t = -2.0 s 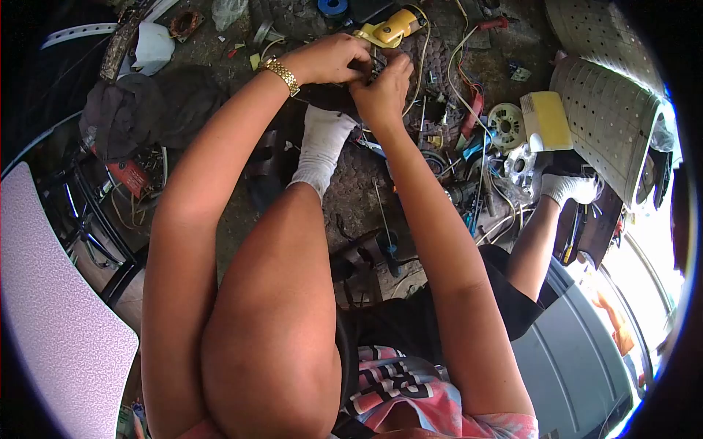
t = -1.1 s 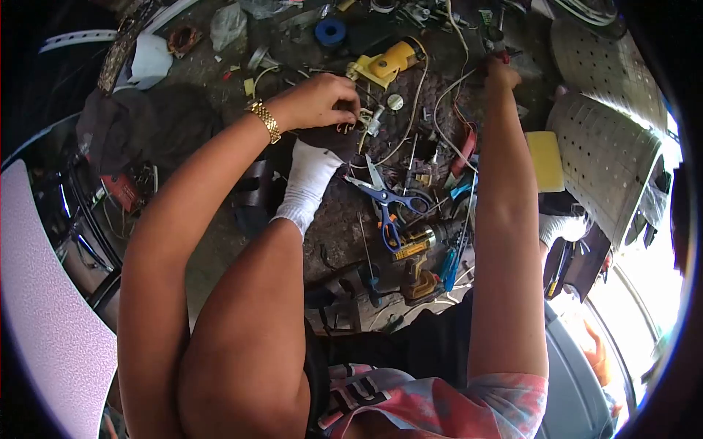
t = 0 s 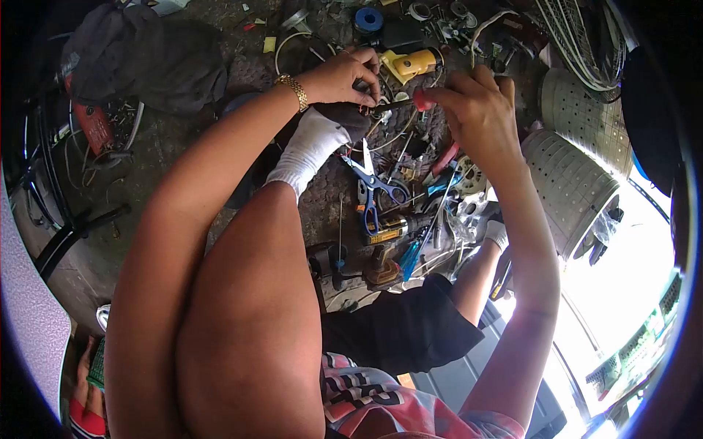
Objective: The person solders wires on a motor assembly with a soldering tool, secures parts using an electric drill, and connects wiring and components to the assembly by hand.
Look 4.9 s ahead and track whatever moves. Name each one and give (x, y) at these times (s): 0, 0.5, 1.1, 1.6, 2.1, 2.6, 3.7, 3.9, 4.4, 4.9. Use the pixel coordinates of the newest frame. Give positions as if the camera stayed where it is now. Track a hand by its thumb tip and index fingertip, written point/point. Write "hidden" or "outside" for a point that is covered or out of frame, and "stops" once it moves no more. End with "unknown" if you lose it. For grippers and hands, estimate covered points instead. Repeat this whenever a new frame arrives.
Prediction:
red-handled soldering iron: (421, 100) (413, 99) (413, 99) (417, 100) (415, 101) (420, 103) (435, 107) (467, 116) (529, 217) (518, 234)
right hand: (452, 105)/(429, 99) (441, 100)/(416, 94) (439, 100)/(421, 100) (443, 98)/(423, 99) (439, 100)/(422, 100) (445, 102)/(425, 102) (463, 111)/(442, 107) (489, 124)/(476, 113) (526, 233)/(529, 220) (499, 250)/(504, 245)

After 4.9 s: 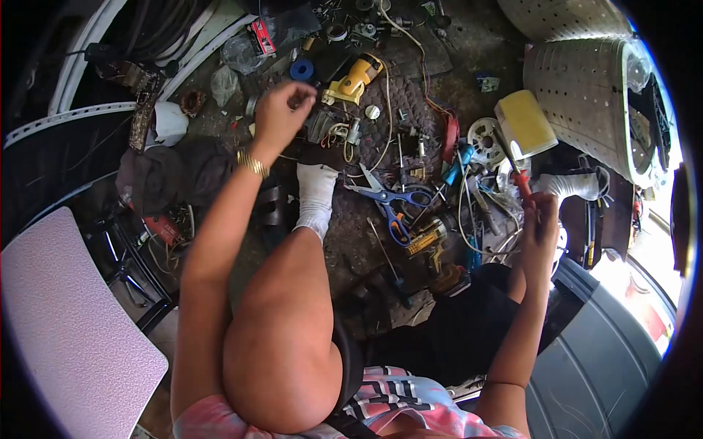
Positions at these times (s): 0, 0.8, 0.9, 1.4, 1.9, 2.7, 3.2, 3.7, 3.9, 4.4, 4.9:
red-handled soldering iron: (522, 179) (517, 182) (517, 184) (525, 183) (532, 174) (434, 151) (381, 164) (376, 162) stops
left hand: (310, 99)/(310, 93) (329, 145)/(323, 141) (328, 143)/(324, 141) (301, 79)/(301, 71) (300, 52)/(302, 49) (297, 136)/(295, 135) (315, 141)/(311, 140) stops
right hand: (530, 208)/(533, 199) (527, 215)/(533, 204) (527, 216)/(532, 205) (532, 220)/(540, 208) (543, 210)/(548, 197) (456, 172)/(452, 157) (401, 181)/(396, 170) (394, 177)/(390, 167) stops

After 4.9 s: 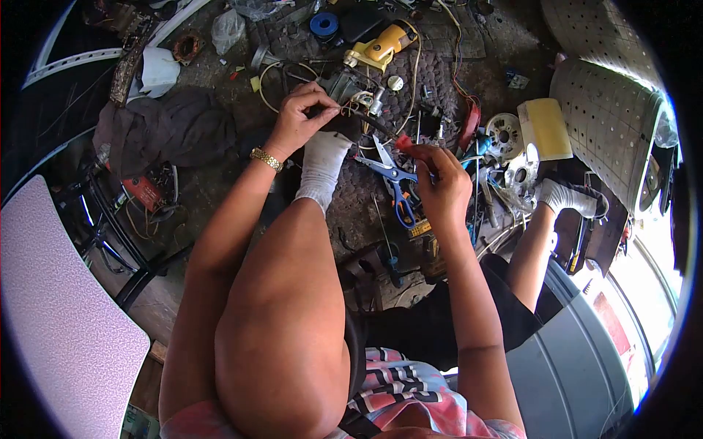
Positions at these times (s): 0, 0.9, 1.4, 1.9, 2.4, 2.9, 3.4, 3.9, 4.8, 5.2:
thin solder wire: (344, 108) (344, 108) (346, 108) (346, 109) (357, 102) (358, 106) (358, 105) (357, 102) hidden hidden
left hand: (335, 111)/(334, 106) (336, 112)/(335, 108) (336, 112)/(335, 107) (335, 112)/(335, 108) (353, 100)/(343, 96) stops

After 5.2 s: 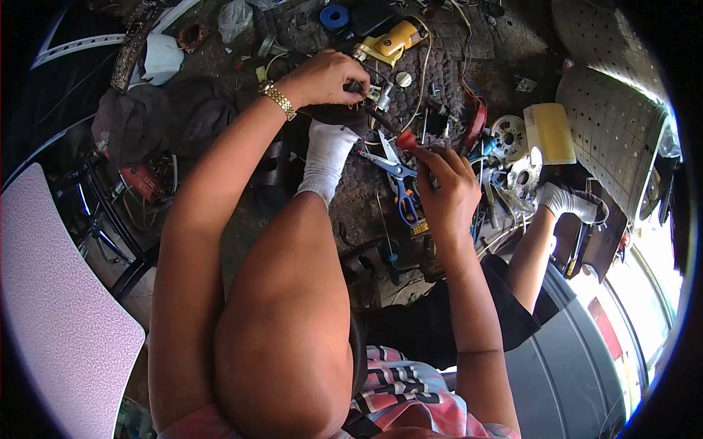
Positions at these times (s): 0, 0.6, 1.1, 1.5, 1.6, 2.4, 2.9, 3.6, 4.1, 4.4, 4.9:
red-handled soldering iron: (406, 140) (407, 139) (413, 126) (438, 102) (439, 100) (382, 80) (378, 83) (375, 85) (377, 85) (386, 88) (409, 83)
right hand: (427, 167)/(420, 149) (426, 163)/(419, 146) (442, 147)/(433, 130) (483, 110)/(465, 94) (480, 110)/(464, 94) (414, 73)/(402, 69) (408, 77)/(397, 71) (402, 76)/(394, 77) (405, 80)/(397, 77) (415, 79)/(404, 77) (441, 81)/(434, 73)

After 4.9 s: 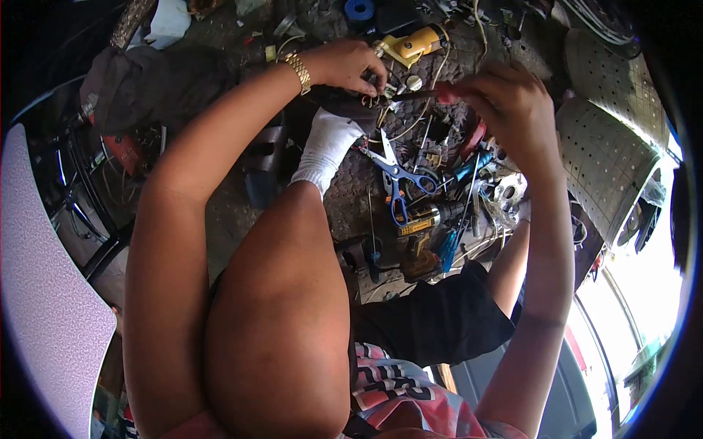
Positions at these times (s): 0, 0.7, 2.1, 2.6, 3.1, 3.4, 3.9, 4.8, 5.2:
red-handled soldering iron: (445, 93) (539, 108) (545, 81) stops
motor assembly with yellow housing and wires: (388, 75) (394, 75) (388, 81) (395, 87) (391, 85) (392, 86) (401, 85) (419, 89) (432, 89)
left hand: (369, 95)/(375, 87) (370, 94)/(373, 87) (339, 82)/(359, 62) (352, 103)/(368, 84) (365, 117)/(372, 106) (366, 117)/(375, 105) (387, 93)/(390, 73) (372, 113)/(408, 60) (369, 110)/(408, 45)
right hand: (469, 96)/(464, 87) (532, 126)/(531, 113) (390, 136)/(400, 108) (380, 125)/(399, 108) (392, 116)/(390, 108) (393, 115)/(390, 108) (394, 112)/(406, 98) (418, 132)/(438, 128) (476, 113)/(474, 95)

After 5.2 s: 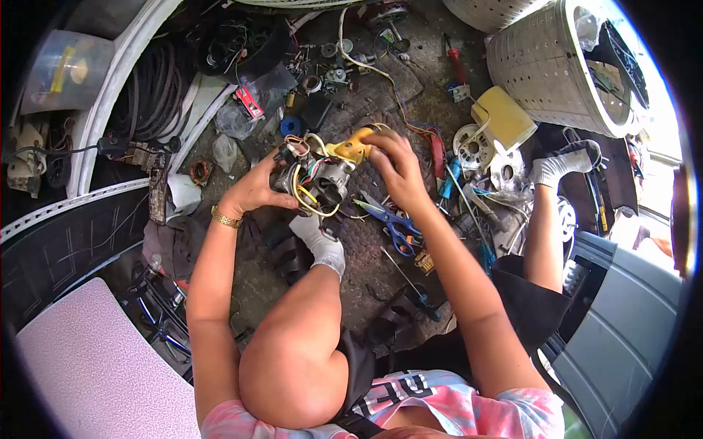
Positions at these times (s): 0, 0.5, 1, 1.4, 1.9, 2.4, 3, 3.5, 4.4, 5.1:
motor assembly with yellow housing and wires: (320, 171) (317, 181) (328, 166) (345, 156) (339, 138) (343, 142) (358, 143) (364, 132) (340, 159) (335, 156)
left hand: (299, 207)/(302, 149) (304, 210)/(308, 151) (308, 183)/(305, 152) (332, 159)/(332, 130) (319, 122)/(316, 104) (323, 135)/(320, 106) (345, 150)/(347, 104) (357, 138)/(353, 94) (332, 166)/(325, 127) (326, 163)/(320, 126)
right hand: (374, 154)/(365, 143) (324, 174)/(319, 172) (397, 177)/(391, 126) (342, 176)/(342, 150) (371, 153)/(366, 129) (367, 140)/(364, 139) (394, 138)/(386, 136) (370, 168)/(370, 141) (418, 167)/(422, 164) (417, 160)/(419, 161)

